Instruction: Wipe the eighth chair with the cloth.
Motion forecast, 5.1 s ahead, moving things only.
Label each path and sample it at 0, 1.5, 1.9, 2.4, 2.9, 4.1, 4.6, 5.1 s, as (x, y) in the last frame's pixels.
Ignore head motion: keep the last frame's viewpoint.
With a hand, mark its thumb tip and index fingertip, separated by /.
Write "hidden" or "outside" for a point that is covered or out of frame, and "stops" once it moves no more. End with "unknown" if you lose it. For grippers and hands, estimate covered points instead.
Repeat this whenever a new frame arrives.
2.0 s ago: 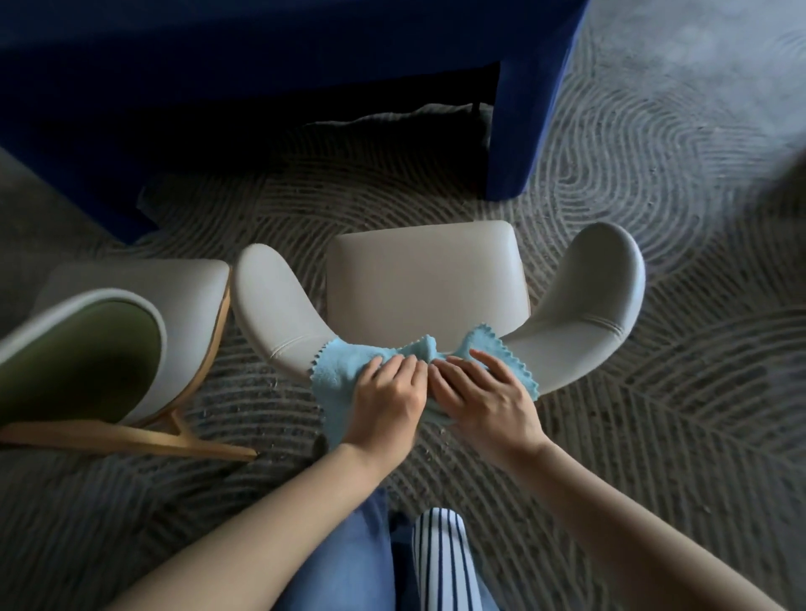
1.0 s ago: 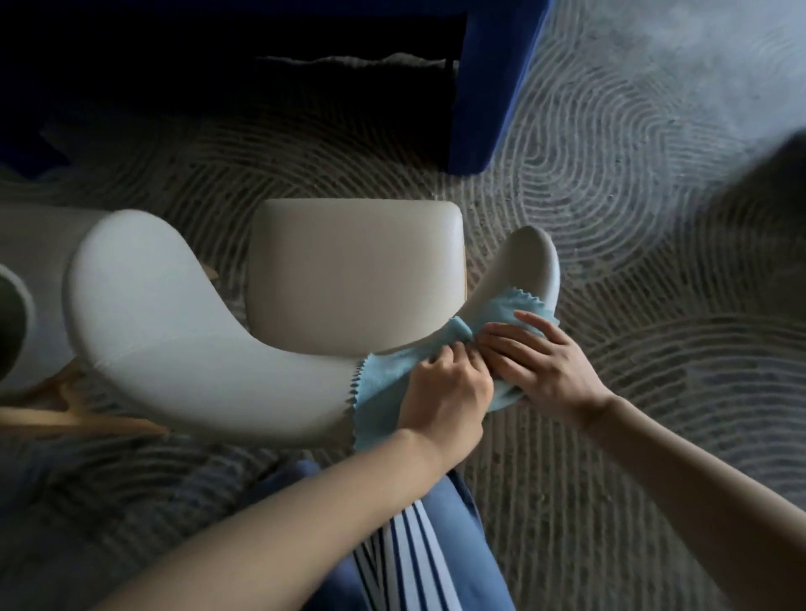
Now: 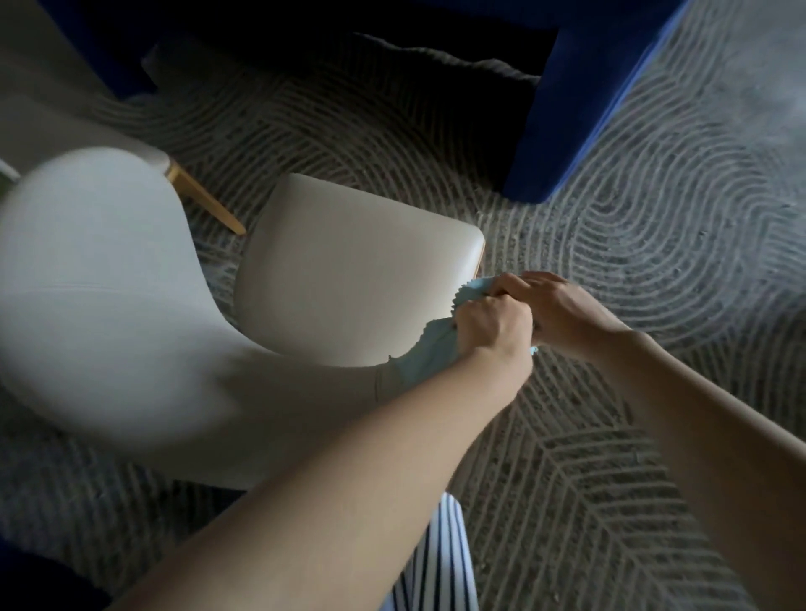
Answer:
light blue cloth: (451, 334) (272, 437) (155, 421) (48, 344) (47, 279) (81, 194) (58, 189) (23, 226)
left hand: (504, 333)/(502, 303) (224, 462)/(269, 428) (108, 426)/(155, 404) outside/(63, 345) (3, 243)/(54, 256) (90, 152)/(127, 158) (46, 159)/(94, 168) outside/(63, 226)
right hand: (503, 336)/(494, 293) (299, 469)/(301, 424) (169, 453)/(187, 415) (107, 400)/(106, 361) (57, 331)/(83, 301) (91, 170)/(120, 166) (57, 208)/(106, 183) (26, 282)/(68, 242)

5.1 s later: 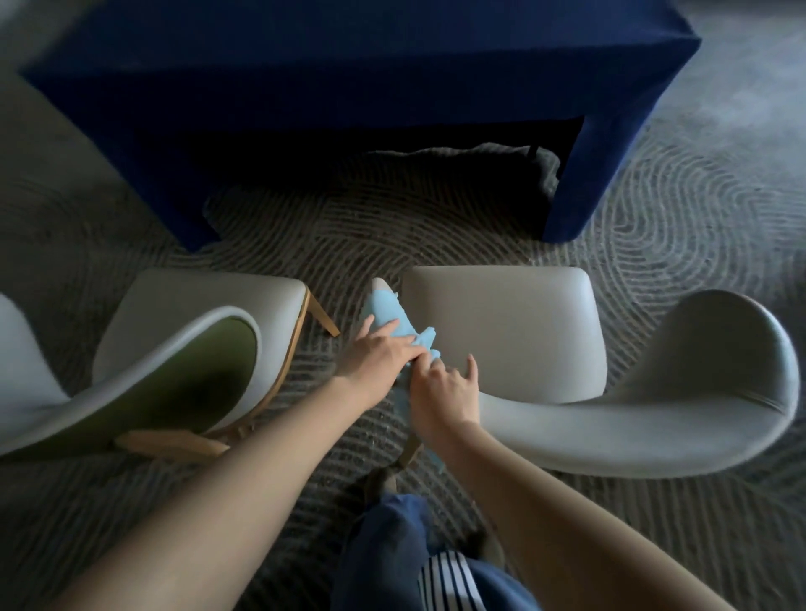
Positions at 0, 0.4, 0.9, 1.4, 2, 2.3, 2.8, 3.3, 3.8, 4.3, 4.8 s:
light blue cloth: (405, 343) (446, 397) (555, 440) (648, 421) (516, 426) (611, 435) (729, 384) (728, 329) (727, 322) (751, 343) (740, 384)
left hand: (403, 346)/(434, 334) (455, 411)/(470, 388) (557, 483)/(562, 450) (631, 447)/(652, 403) (453, 471)/(496, 426) (587, 440)/(576, 430) (735, 431)/(709, 416) (756, 350)/(724, 327) (763, 342)/(728, 314) (770, 375)/(744, 339) (745, 495)/(736, 451)
right hand: (421, 383)/(427, 347) (485, 433)/(475, 387) (603, 464)/(587, 429) (689, 495)/(675, 427) (557, 461)/(543, 417) (659, 457)/(620, 425) (762, 382)/(731, 358) (731, 311)/(698, 300) (774, 349)/(695, 296) (749, 373)/(712, 327) (731, 406)/(699, 366)

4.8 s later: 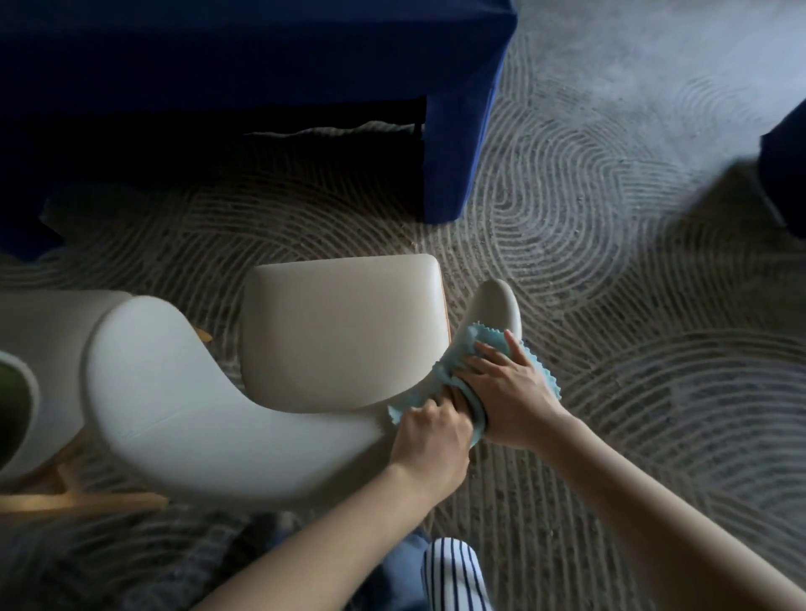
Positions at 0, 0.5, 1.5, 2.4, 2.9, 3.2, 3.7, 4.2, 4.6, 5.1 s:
light blue cloth: (466, 380) (360, 452) (231, 460) (251, 468) (213, 460) (159, 441) (117, 394) (128, 370) (111, 364) (94, 373)
left hand: (456, 493)/(449, 452) (301, 507)/(320, 477) (192, 514)/(212, 457) (225, 469)/(239, 449) (156, 446)/(202, 441) (113, 418)/(150, 406) (73, 351)/(117, 341) (89, 314)/(125, 307) (50, 324)/(76, 319) (35, 352)/(105, 347)
right hand: (458, 404)/(440, 365) (322, 500)/(355, 464) (232, 525)/(251, 467) (241, 477)/(265, 453) (214, 495)/(227, 450) (148, 448)/(171, 420) (104, 417)/(108, 383) (114, 339)/(130, 316) (101, 325)/(119, 280) (85, 364)/(119, 309)

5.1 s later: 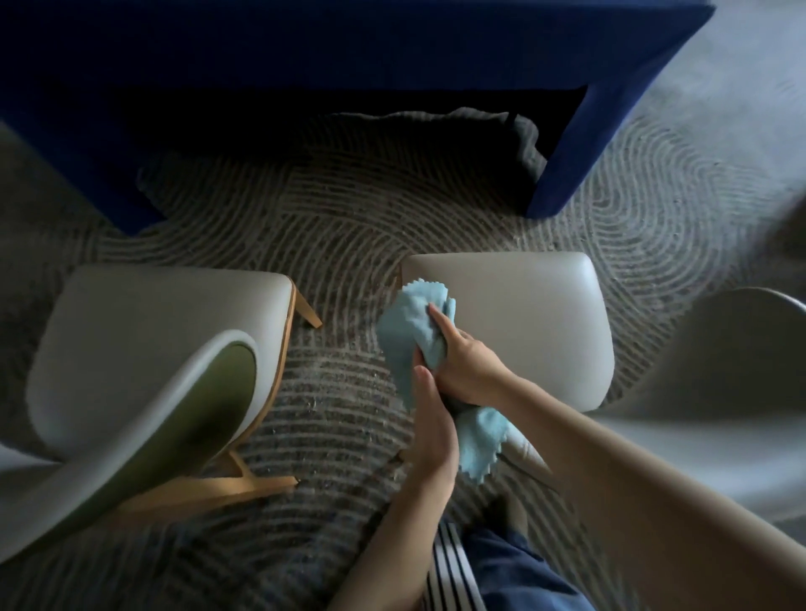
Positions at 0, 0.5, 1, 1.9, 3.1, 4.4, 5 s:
light blue cloth: (435, 368) (474, 403) (550, 464) (761, 467) outside (791, 461) (632, 486)
left hand: (426, 347)/(429, 341) (486, 425)/(446, 386) (567, 509)/(562, 452) (727, 512)/(749, 484) outside (794, 519)/(792, 494) (593, 543)/(613, 513)
right hand: (415, 357)/(428, 301) (486, 426)/(471, 363) (565, 486)/(544, 439) (769, 495)/(765, 461) outside/(796, 330) (782, 520)/(794, 453) (625, 547)/(624, 475)

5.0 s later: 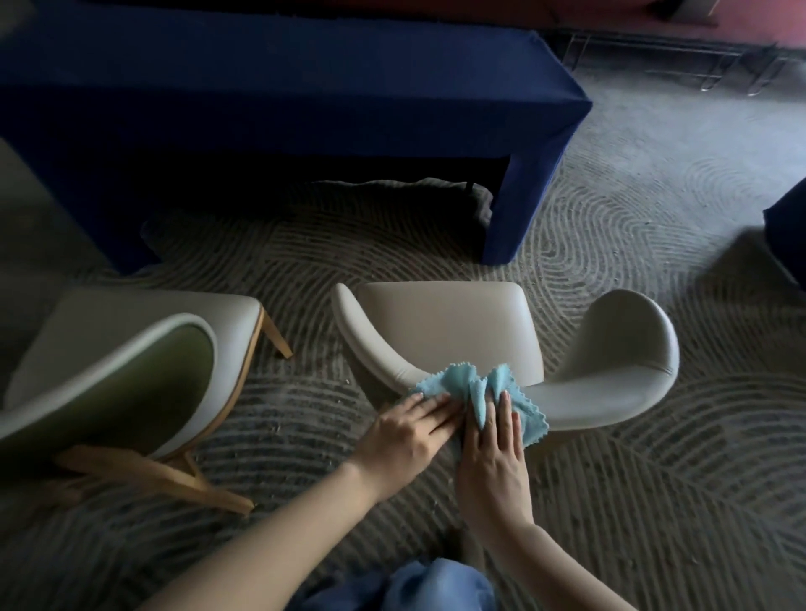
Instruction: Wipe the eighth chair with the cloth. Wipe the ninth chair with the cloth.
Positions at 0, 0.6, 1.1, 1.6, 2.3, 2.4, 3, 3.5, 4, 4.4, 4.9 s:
light blue cloth: (476, 399) (387, 378) (351, 330) (349, 333) (170, 318) (93, 360) outside outside outside outside outside
left hand: (437, 432)/(461, 420) (344, 410)/(363, 368) (331, 331)/(332, 296) (317, 297)/(321, 300) (157, 334)/(168, 311) (83, 389)/(104, 354) outside outside outside outside outside
right hand: (474, 450)/(480, 401) (376, 397)/(386, 381) (334, 323)/(335, 287) (316, 304)/(316, 302) (159, 349)/(139, 264) (75, 404)/(47, 302) outside outside outside outside outside

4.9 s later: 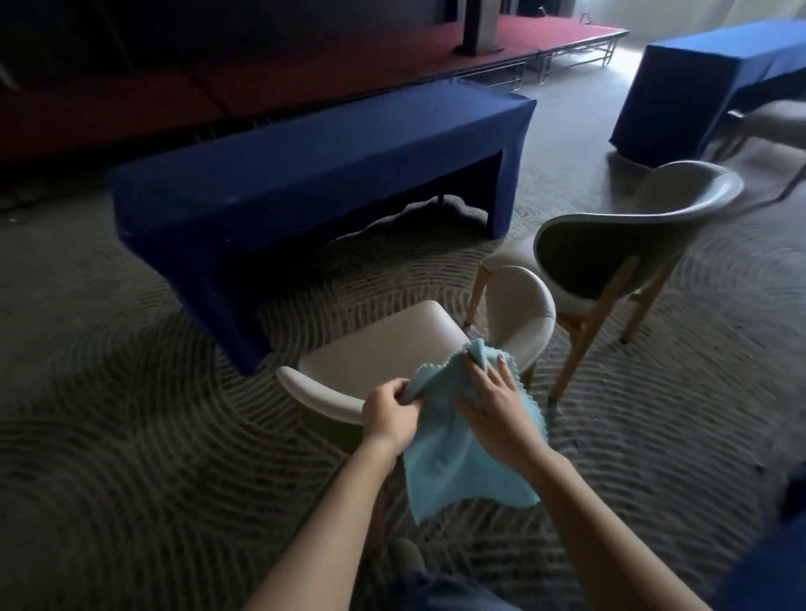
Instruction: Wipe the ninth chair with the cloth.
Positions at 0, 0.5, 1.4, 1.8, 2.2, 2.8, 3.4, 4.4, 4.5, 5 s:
light blue cloth: (463, 428) (377, 400) (310, 395) (310, 397) (329, 396) (384, 408) (438, 395) (458, 389) (471, 384) (509, 360)
left hand: (419, 399)/(426, 392) (316, 386)/(327, 378) (260, 372)/(274, 358) (279, 388)/(306, 360) (302, 406)/(314, 366) (373, 425)/(379, 391) (444, 418)/(444, 377) (425, 417)/(410, 384) (443, 430)/(441, 377) (487, 393)/(490, 355)
right hand: (456, 391)/(467, 346) (329, 399)/(357, 379) (282, 378)/(300, 371) (291, 394)/(309, 368) (321, 407)/(326, 393) (381, 439)/(384, 405) (454, 436)/(443, 390) (468, 379)/(522, 387) (469, 379)/(521, 395) (509, 353)/(532, 366)

